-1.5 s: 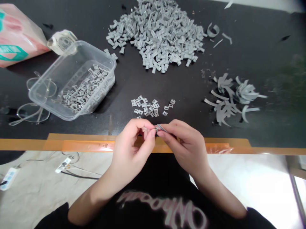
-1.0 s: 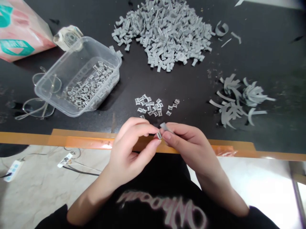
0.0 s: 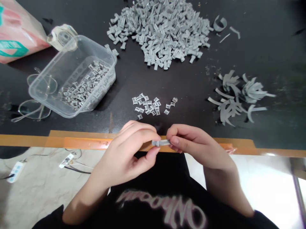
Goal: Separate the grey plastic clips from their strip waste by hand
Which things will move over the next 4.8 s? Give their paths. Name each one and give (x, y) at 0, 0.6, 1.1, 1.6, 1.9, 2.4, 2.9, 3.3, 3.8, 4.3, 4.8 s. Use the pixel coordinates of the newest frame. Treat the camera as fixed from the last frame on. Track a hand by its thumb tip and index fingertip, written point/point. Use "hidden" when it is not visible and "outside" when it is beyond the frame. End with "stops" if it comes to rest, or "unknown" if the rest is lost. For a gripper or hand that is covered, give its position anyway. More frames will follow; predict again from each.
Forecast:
grey fabric strip: (163, 142) (169, 144) (161, 145) (162, 137) (161, 137) (160, 139) (161, 133) (163, 138) (163, 140) (162, 146) (164, 138)
small grey plastic buckle clip: (157, 143) (164, 143) (167, 146) (162, 137) (161, 137) (159, 137) (160, 133) (162, 139) (161, 140) (160, 147) (163, 138)
left hand: (156, 146)/(163, 145) (164, 142)/(164, 140) (162, 147)/(170, 146) (160, 141)/(163, 137) (160, 141)/(163, 138) (159, 140)/(162, 136) (159, 136)/(161, 142) (161, 141)/(163, 143) (162, 142)/(157, 152) (166, 151)/(156, 158) (164, 141)/(169, 141)
right hand: (165, 141)/(170, 150) (178, 147)/(173, 144) (166, 152)/(171, 144) (160, 140)/(163, 133) (165, 138)/(166, 133) (161, 151)/(165, 143) (156, 141)/(164, 137) (161, 142)/(166, 138) (172, 141)/(175, 139) (162, 146)/(161, 150) (165, 135)/(168, 138)

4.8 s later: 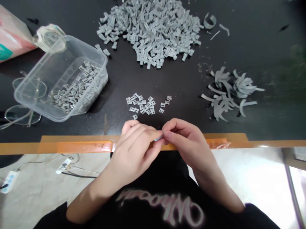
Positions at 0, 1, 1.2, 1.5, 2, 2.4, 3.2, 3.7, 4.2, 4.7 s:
grey fabric strip: (159, 137) (142, 117) (153, 73) hidden hidden hidden hidden hidden hidden hidden
small grey plastic buckle clip: (158, 137) (141, 117) (152, 74) hidden hidden hidden hidden hidden hidden hidden
grey fabric strip: hidden hidden hidden hidden hidden (162, 126) (152, 123) (158, 126) (159, 132) (156, 132)
small grey plastic buckle clip: (135, 117) hidden hidden hidden (146, 121) (156, 126) (149, 125) (155, 126) (152, 132) (154, 132)
left hand: (159, 140)/(164, 140) (142, 119)/(139, 120) (138, 114)/(133, 111) (133, 117)/(134, 115) (144, 121)/(143, 121) (152, 125)/(154, 126) (147, 123)/(148, 122) (153, 129)/(155, 123) (150, 135)/(155, 129) (151, 135)/(158, 131)
right hand: (160, 134)/(164, 137) (146, 114)/(151, 119) (153, 73)/(158, 77) (189, 54)/(187, 44) (205, 93)/(202, 95) (162, 128)/(167, 128) (158, 126)/(149, 133) (164, 129)/(156, 135) (166, 131)/(166, 127) (159, 133)/(161, 132)

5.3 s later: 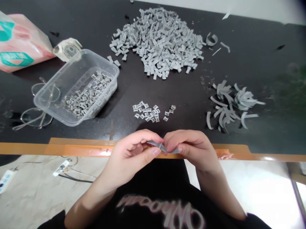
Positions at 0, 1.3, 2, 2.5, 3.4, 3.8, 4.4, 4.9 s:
grey fabric strip: (163, 148) (158, 148) (157, 138) (164, 144) (157, 135) (164, 139) (150, 140) (163, 144)
small grey plastic buckle clip: (160, 146) (164, 145) (163, 137) (159, 141) (159, 137) (163, 139) (152, 140) (162, 145)
left hand: (159, 148)/(165, 145) (160, 147)/(167, 145) (159, 139)/(160, 139) (161, 142)/(160, 144) (155, 138)/(157, 146) (158, 144)/(165, 142) (150, 139)/(155, 148) (159, 146)/(162, 152)
right hand: (170, 150)/(166, 151) (164, 137)/(173, 140) (167, 135)/(162, 132) (165, 155)/(163, 149) (162, 145)/(158, 149) (163, 140)/(163, 138) (163, 136)/(162, 135) (165, 146)/(164, 144)

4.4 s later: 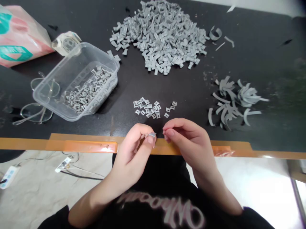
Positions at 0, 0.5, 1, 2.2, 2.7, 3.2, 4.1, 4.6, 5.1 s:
grey fabric strip: (151, 135) (165, 139) (162, 141) (172, 80) hidden hidden hidden hidden hidden
small grey plastic buckle clip: (153, 135) (164, 140) (162, 141) (169, 81) hidden hidden hidden hidden hidden
grey fabric strip: (210, 117) (210, 117) (210, 117) hidden (207, 116) (207, 114) (168, 136) (167, 133) (161, 129)
small grey plastic buckle clip: hidden hidden hidden hidden hidden (161, 125) (162, 135) (162, 133) (157, 129)
left hand: (152, 134)/(156, 144) (160, 141)/(163, 147) (162, 142)/(160, 148) (138, 122)/(140, 119) (141, 115)/(142, 114) (164, 124)/(164, 123) (162, 135)/(164, 129) (164, 135)/(163, 131) (158, 132)/(156, 127)
right hand: (164, 131)/(164, 130) (166, 141)/(165, 139) (164, 138)/(163, 144) (174, 71)/(166, 88) (209, 112)/(213, 118) (216, 124)/(207, 118) (177, 133)/(169, 134) (176, 134)/(167, 134) (169, 131)/(160, 129)

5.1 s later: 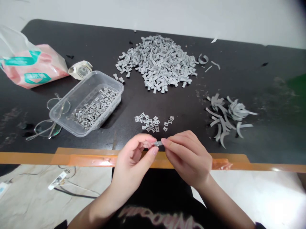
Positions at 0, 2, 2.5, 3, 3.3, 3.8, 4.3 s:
grey fabric strip: (160, 144) hidden hidden (195, 15) (194, 7) outside (191, 11)
small grey plastic buckle clip: (156, 144) outside (189, 2) outside outside outside hidden
left hand: (157, 147)/(156, 142) outside outside/(195, 23) unknown

